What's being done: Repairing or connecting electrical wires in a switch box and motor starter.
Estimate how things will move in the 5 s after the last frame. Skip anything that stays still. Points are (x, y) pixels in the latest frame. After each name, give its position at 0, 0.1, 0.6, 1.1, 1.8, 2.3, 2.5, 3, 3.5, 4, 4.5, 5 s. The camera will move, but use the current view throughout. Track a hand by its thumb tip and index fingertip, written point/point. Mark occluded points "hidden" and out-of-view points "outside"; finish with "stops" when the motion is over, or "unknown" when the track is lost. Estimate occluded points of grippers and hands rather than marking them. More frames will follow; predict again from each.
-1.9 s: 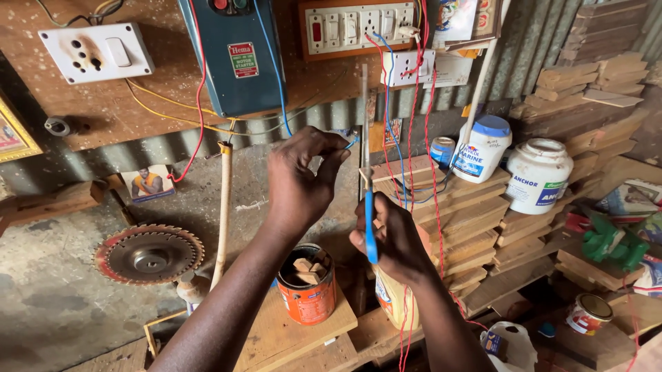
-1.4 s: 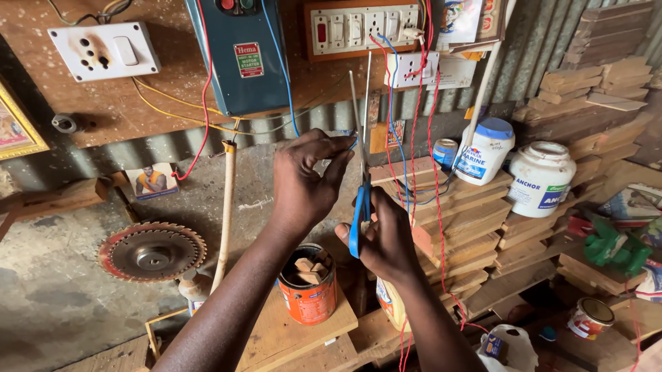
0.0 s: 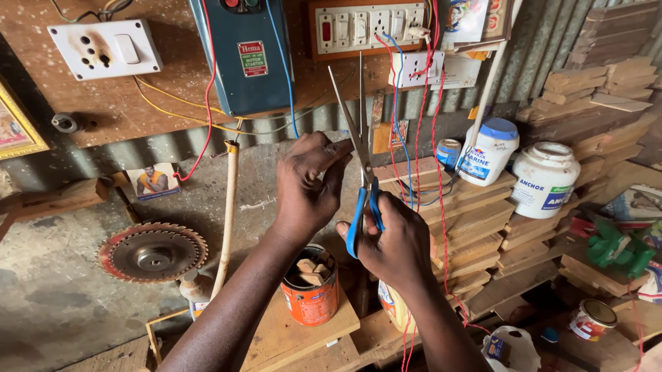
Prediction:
blue-handled scissors: (367, 174) (367, 175) (366, 174) (373, 182) (363, 174) (361, 178) (362, 178) (360, 177) (358, 171) (356, 171) (358, 169) (401, 168)
left hand: (343, 160)/(350, 147) (341, 160)/(350, 146) (339, 158)/(348, 143) (344, 159)/(350, 144) (341, 163)/(348, 150) (335, 162)/(344, 148) (337, 162)/(347, 147) (339, 159)/(344, 147) (333, 159)/(336, 155) (330, 164)/(338, 154) (328, 166)/(332, 162) (324, 161)/(331, 154)
right hand: (339, 227)/(371, 223) (339, 227)/(371, 225) (341, 226)/(372, 226) (343, 238)/(364, 215) (334, 230)/(365, 219) (340, 226)/(371, 228) (339, 226)/(369, 229) (327, 236)/(362, 212) (326, 222)/(369, 194) (338, 226)/(383, 186) (345, 214)/(382, 185) (369, 211)/(384, 208)

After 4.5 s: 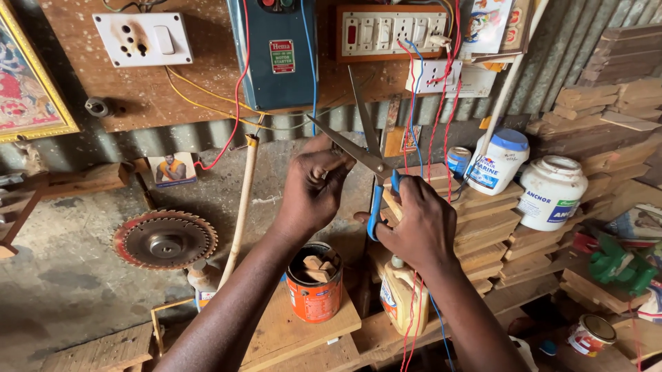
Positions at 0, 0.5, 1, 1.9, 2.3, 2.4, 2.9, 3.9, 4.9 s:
blue-handled scissors: (380, 168) (419, 171) (325, 332) (283, 340) (229, 365) stops
blue wire: (314, 76) (310, 78) (316, 86) (327, 99) (323, 79) (327, 69) (336, 69) (320, 69) (314, 66)
left hand: (349, 165)/(353, 161) (346, 159)/(353, 154) (312, 149)/(301, 146) (287, 186)/(288, 184) (313, 176)/(303, 165) (314, 167)/(304, 159) (313, 167)/(306, 167) (320, 155)/(324, 145) (307, 142)/(300, 134)
right hand: (359, 213)/(397, 187) (383, 212)/(397, 210) (336, 360)/(343, 337) (282, 354)/(287, 349) (326, 175)/(331, 156) (324, 172)/(327, 154) (326, 165)/(321, 155) (334, 150)/(331, 152) (326, 139)/(323, 155)

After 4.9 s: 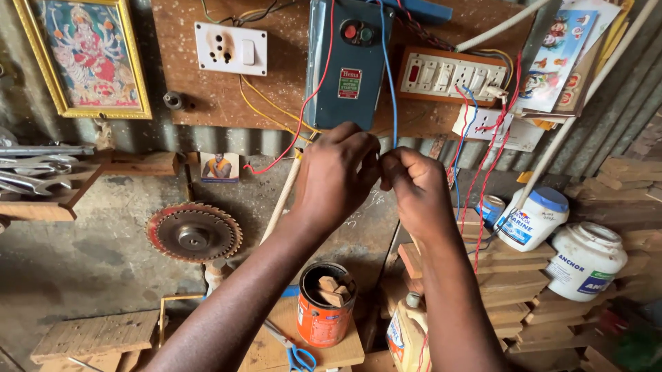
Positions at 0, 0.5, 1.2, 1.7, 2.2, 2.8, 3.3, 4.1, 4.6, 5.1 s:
blue wire: (393, 95) (397, 95) (423, 99) (412, 89) (428, 104) (402, 97) (441, 80) (433, 96) (414, 99) (410, 141)
left hand: (375, 159)/(371, 151) (369, 154)/(364, 147) (372, 165)/(362, 170) (359, 184)/(355, 207) (370, 198)/(368, 198) (373, 168)/(372, 181) (374, 202)/(362, 213) (397, 185)/(382, 186) (362, 189)/(359, 181) (266, 264)/(261, 271)
right hand: (386, 159)/(381, 173) (382, 159)/(380, 177) (388, 153)/(386, 152) (377, 155)/(379, 153) (437, 151)/(413, 153) (405, 104)/(404, 119) (451, 88)/(442, 105) (438, 107)/(429, 123) (395, 156)/(401, 142) (399, 164)/(403, 151)

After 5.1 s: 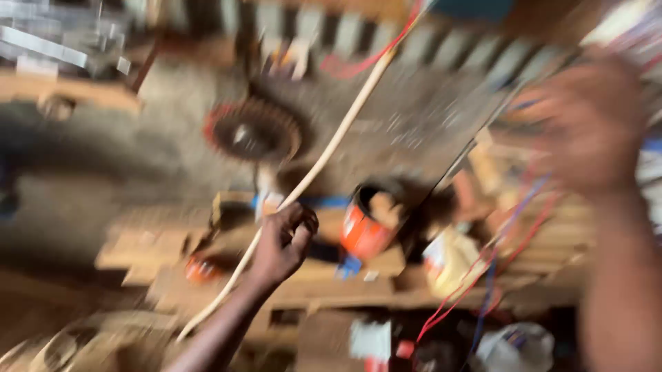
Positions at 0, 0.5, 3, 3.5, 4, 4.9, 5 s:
blue wire: (522, 105) (535, 102) hidden hidden hidden (542, 38) (536, 44)
left hand: (311, 226)/(306, 233) (292, 187)/(266, 171) (319, 102)/(281, 85) (319, 102)/(282, 83) (315, 107)/(278, 82) (309, 97)/(266, 69) (289, 109)/(264, 84)
right hand: (498, 133)/(511, 117) (513, 137)/(512, 138) unknown

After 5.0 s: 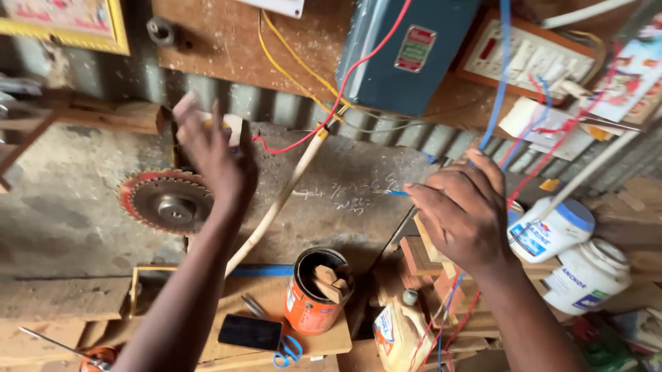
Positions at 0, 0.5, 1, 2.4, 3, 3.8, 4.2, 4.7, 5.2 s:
blue wire: (502, 88) (537, 68) (532, 83) (611, 100) (580, 96) (550, 85) (557, 81) (559, 68) (578, 51)
left hand: (242, 135)/(213, 106) (391, 206)/(383, 202) (389, 223)/(400, 213) (534, 223)/(556, 192) (511, 216)/(528, 207) (493, 219)/(514, 206) (487, 207)/(503, 201) (489, 207)/(507, 201) (476, 168)/(470, 158)
right hand: (419, 198)/(410, 187) (428, 201)/(428, 192) (450, 196)/(453, 194) (605, 199)/(620, 206) (586, 192)/(554, 174) (524, 190)/(513, 183) (530, 197)/(510, 185) (516, 188)/(509, 180) (498, 216)/(524, 140)

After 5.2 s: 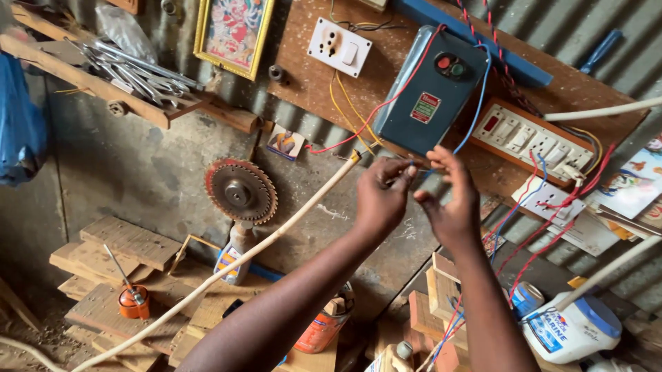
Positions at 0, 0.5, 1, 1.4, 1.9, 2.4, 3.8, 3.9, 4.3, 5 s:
blue wire: (479, 106) (448, 89) (403, 64) (397, 66) (400, 72) (401, 77) (402, 78) (401, 78) (399, 75) (397, 74)
red wire: (380, 106) (380, 106) (310, 99) (295, 95) (306, 105) (317, 112) (311, 106) (311, 105) (310, 104) (306, 100)
left hand: (415, 171)/(415, 165) (285, 153)/(309, 165) (258, 90)/(262, 87) (260, 62)/(266, 65) (285, 66)/(288, 69) (296, 75)/(296, 82) (293, 63)/(307, 56) (296, 62)/(307, 55) (294, 60)/(306, 56) (296, 55)/(305, 51)
right hand: (408, 189)/(436, 149) (374, 127)/(369, 112) (327, 67)/(323, 53) (320, 58)/(319, 51) (321, 63)/(320, 57) (325, 68)/(324, 60) (327, 67)/(326, 58) (327, 69)/(326, 60) (324, 67)/(324, 59) (321, 59)/(320, 55)

